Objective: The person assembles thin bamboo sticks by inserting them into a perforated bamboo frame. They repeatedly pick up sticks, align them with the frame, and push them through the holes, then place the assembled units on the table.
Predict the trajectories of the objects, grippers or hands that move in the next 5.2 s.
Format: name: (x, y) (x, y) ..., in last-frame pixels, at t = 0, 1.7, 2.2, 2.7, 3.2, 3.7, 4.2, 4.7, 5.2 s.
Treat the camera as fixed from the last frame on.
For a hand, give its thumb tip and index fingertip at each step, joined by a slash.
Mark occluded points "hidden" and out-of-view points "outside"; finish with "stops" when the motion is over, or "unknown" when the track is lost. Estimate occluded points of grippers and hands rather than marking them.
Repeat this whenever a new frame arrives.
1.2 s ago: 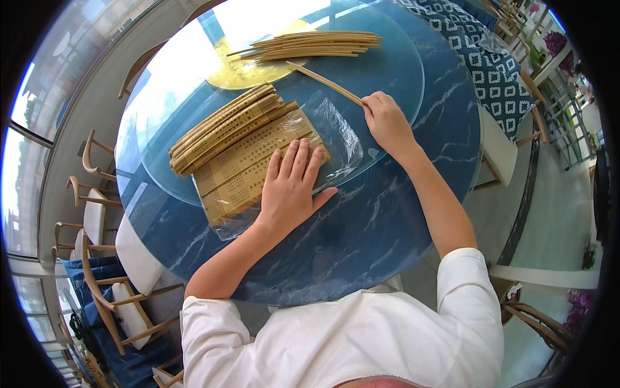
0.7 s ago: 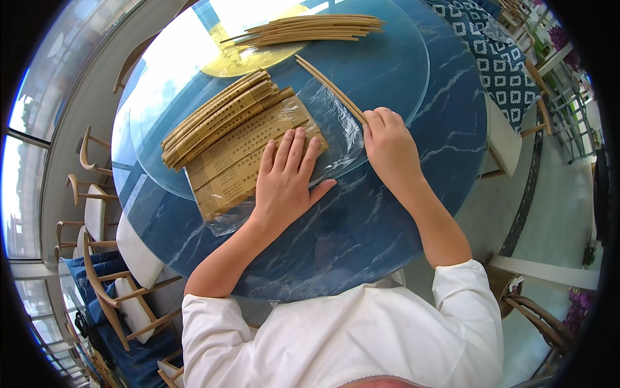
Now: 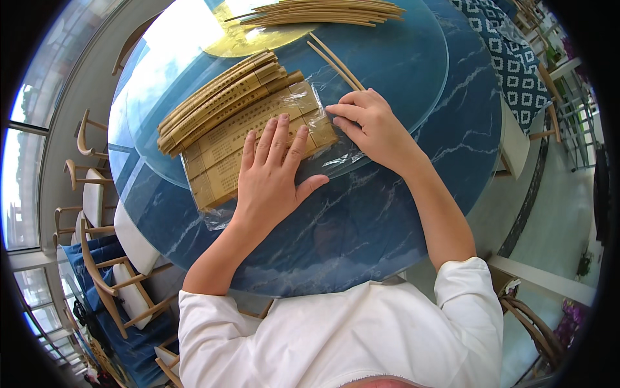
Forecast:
bundle of bamboo chopsticks: (322, 12) (322, 12) (318, 10) (342, 28) (382, 61) (370, 55) (374, 72) (368, 76) (368, 82)
single bamboo chopstick: hidden hidden hidden hidden hidden hidden hidden (440, 70) (419, 67)
right hand: (338, 121)/(333, 109) (333, 120)/(329, 108) (326, 31)/outside (331, 39)/(352, 13) (373, 74)/(401, 58) (381, 64)/(407, 39) (466, 109)/(454, 106) (434, 101)/(432, 96) (415, 55)/(419, 58)

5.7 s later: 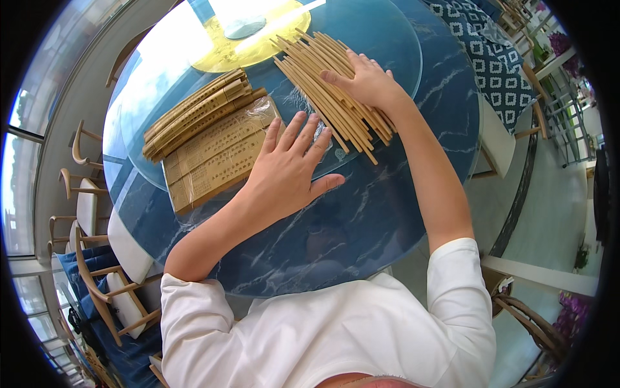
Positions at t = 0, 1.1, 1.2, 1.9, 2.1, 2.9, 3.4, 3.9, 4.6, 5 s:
printed brown paper chopstick sleeve: hidden hidden hidden hidden hidden (221, 160) (237, 153) (294, 118) (300, 137) (295, 134)
printed brown paper chopstick sleeve: hidden hidden hidden hidden hidden hidden (252, 155) (307, 118) (308, 142) (313, 136)
right hand: (324, 78)/(350, 52) (290, 135)/(284, 124) (289, 134)/(282, 122) (292, 133)/(288, 124) (290, 133)/(286, 126) (291, 137)/(284, 132) (298, 123)/(293, 118) (336, 52)/(333, 44) (328, 67)/(316, 57) (333, 72)/(314, 60)

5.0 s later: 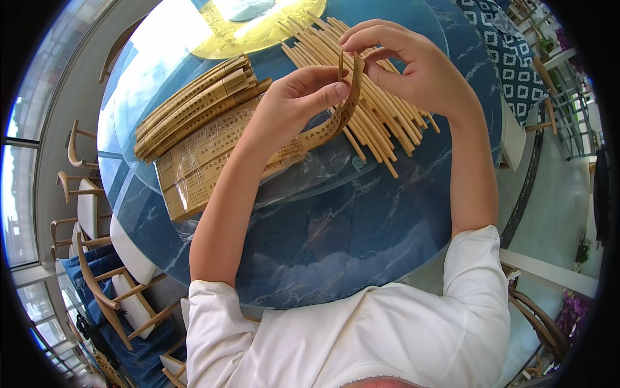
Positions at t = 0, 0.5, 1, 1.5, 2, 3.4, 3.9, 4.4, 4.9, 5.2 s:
printed brown paper chopstick sleeve: (320, 134) (339, 108) (139, 216) (225, 150) (225, 165) (236, 141) (241, 139) (242, 138) (243, 139) (244, 148)
printed brown paper chopstick sleeve: (331, 130) (330, 107) (308, 115) stops
single bamboo chopstick: hidden hidden hidden (344, 92) (346, 91) (354, 104) (360, 107) (361, 107) (388, 103) (394, 99)
left hand: (344, 87)/(345, 76) (375, 105)/(361, 63) (265, 159)/(171, 36) (301, 133)/(282, 104) (293, 134)/(282, 114) (275, 125)/(271, 106) (277, 129)/(274, 107) (276, 130)/(275, 109) (279, 131)/(279, 113) (277, 126)/(279, 115)
right hand: (366, 63)/(344, 48) (382, 55)/(357, 30) (414, 77)/(393, 31) (365, 114)/(376, 112) (390, 113)/(397, 116) (433, 114)/(422, 108) (437, 114)/(425, 110) (437, 113)/(425, 109) (455, 108)/(441, 102) (470, 96)/(451, 81)

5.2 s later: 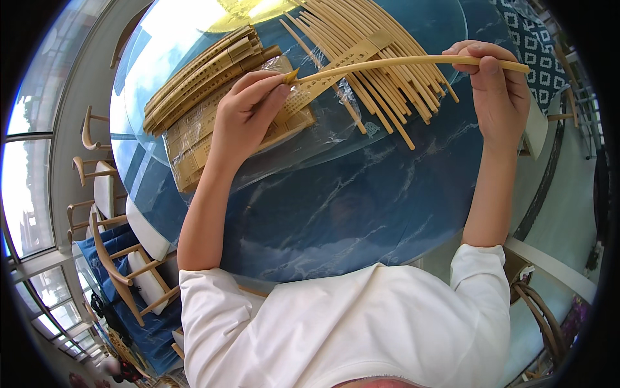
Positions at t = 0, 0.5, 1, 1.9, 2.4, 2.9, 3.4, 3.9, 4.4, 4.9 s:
printed brown paper chopstick sleeve: (252, 114) (251, 117) (254, 116) (253, 112) (250, 113) (249, 125) (241, 131) (255, 130) (247, 143) (241, 128)
single bamboo chopstick: (407, 60) (409, 55) (413, 49) (420, 55) (417, 60) (422, 64) (425, 72) (411, 58) (408, 62) (384, 55)
left hand: (285, 91)/(287, 81) (294, 96)/(294, 75) (289, 93)/(290, 78) (292, 92)/(290, 73) (292, 86)/(293, 69) (300, 95)/(302, 73) (299, 95)/(305, 71) (307, 103)/(311, 82) (304, 103)/(310, 96) (293, 99)/(295, 84)
right hand: (489, 60)/(468, 44) (499, 61)/(476, 46) (505, 65)/(482, 51) (512, 72)/(486, 55) (509, 77)/(482, 62) (515, 77)/(489, 63) (519, 87)/(492, 72) (496, 46)/(478, 38) (480, 37)/(462, 35) (456, 37)/(440, 38)

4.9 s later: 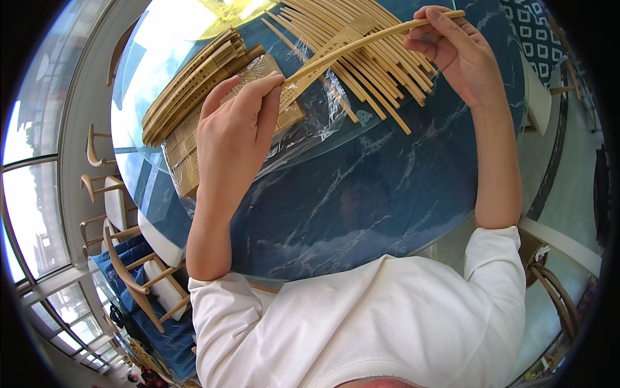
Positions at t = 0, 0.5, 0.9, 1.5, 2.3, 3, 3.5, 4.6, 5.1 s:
printed brown paper chopstick sleeve: (231, 131) (194, 109) (243, 120) (230, 114) (217, 112) (216, 116) (238, 114) (225, 117) (225, 115)
single bamboo chopstick: (366, 40) (353, 35) (338, 63) (319, 59) (308, 74) (289, 79) (268, 101) hidden hidden
left hand: (278, 96)/(279, 81) (249, 82)/(242, 73) (295, 92)/(289, 90) (284, 89)/(279, 86) (282, 90)/(278, 88) (281, 90)/(276, 88) (308, 101)/(307, 93) (294, 89)/(292, 86) (291, 90)/(288, 86)
right hand: (438, 12)/(422, 15) (440, 29)/(412, 22) (391, 41)/(372, 39) (419, 17)/(412, 17) (389, 31)/(387, 38) (368, 54)/(394, 50) (316, 124)/(345, 50) (375, 114)/(386, 100) (391, 98)/(398, 94)

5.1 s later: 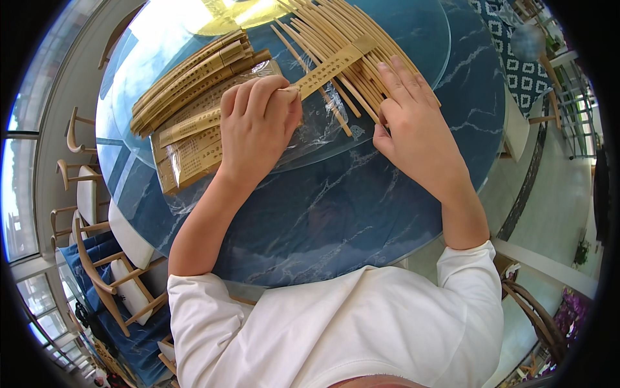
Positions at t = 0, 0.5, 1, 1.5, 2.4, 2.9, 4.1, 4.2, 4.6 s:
printed brown paper chopstick sleeve: (225, 113) (214, 114) (210, 111) (207, 111) (201, 118) (209, 111) (240, 119) (240, 120) (248, 138)
single bamboo chopstick: (339, 78) (416, 53) (449, 38) (373, 61) (344, 55) (282, 85) hidden hidden hidden
left hand: (292, 98)/(292, 94) (281, 89)/(276, 85) (279, 90)/(276, 86) (273, 88)/(271, 86) (255, 77)/(250, 75) (271, 82)/(267, 79) (300, 99)/(299, 91) (301, 101)/(300, 92) (321, 123)/(324, 110)
right hand: (384, 118)/(391, 114) (500, 61)/(488, 59) (537, 78)/(530, 68) (470, 48)/(468, 47) (446, 39)/(442, 42) (370, 75)/(360, 67) (321, 131)/(310, 100) (320, 132)/(310, 101) (326, 119)/(320, 94)

